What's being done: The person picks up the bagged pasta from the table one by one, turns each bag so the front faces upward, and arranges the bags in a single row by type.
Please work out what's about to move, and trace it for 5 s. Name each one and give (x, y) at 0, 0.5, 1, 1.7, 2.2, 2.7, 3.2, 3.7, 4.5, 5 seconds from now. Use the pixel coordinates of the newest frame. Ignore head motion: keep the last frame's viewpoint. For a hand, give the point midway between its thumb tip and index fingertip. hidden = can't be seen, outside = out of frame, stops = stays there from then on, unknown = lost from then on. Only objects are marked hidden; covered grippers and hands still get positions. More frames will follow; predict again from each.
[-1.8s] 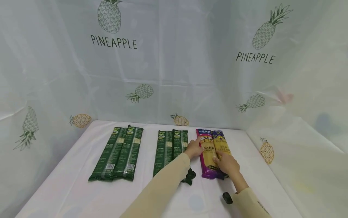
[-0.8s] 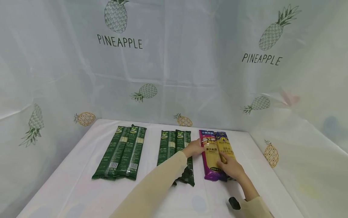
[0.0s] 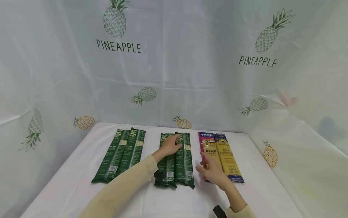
green spaghetti bag with red front label: (184, 160) (184, 160) (185, 159) (186, 159) (187, 156) (183, 154) (178, 153) (171, 154) (174, 153) (175, 150)
left hand: (182, 141) (180, 142) (183, 144) (187, 144) (185, 141) (180, 138) (175, 136) (170, 134) (170, 136) (173, 134)
right hand: (199, 162) (188, 165) (189, 166) (190, 165) (189, 164) (185, 161) (181, 160) stops

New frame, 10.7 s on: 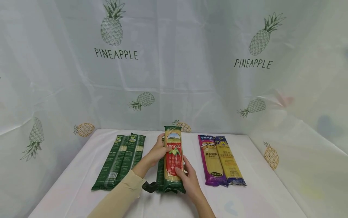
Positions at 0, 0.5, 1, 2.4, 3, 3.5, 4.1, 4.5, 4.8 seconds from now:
green spaghetti bag with red front label: (174, 157) (176, 157) (178, 158) (195, 159) stops
left hand: (168, 141) (172, 140) (174, 140) (190, 145) (189, 144) (190, 144) (188, 145) (188, 146) (175, 142)
right hand: (180, 162) (181, 161) (184, 162) (201, 164) (201, 161) (201, 161) (201, 163) (203, 164) (197, 164)

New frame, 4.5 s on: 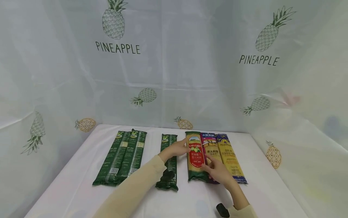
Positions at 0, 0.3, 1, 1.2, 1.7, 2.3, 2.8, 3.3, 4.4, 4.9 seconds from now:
green spaghetti bag with red front label: (169, 162) (169, 162) (169, 162) (169, 163) (169, 163) (170, 162) (169, 158) (169, 158) (173, 155) (174, 153)
left hand: (189, 144) (176, 140) (163, 145) (163, 144) (166, 145) (169, 144) (166, 138) (166, 137) (170, 137) (168, 135)
right hand: (204, 162) (199, 162) (176, 166) (174, 166) (170, 169) (171, 168) (172, 166) (174, 163) (176, 163) (179, 159)

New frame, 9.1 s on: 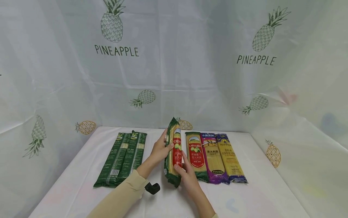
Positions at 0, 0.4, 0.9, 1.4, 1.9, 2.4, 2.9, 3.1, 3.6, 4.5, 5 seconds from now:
left hand: (171, 136) (168, 137) (168, 139) (170, 138) (169, 137) (167, 138) (168, 140) (171, 140) (177, 140) (176, 143) (175, 142)

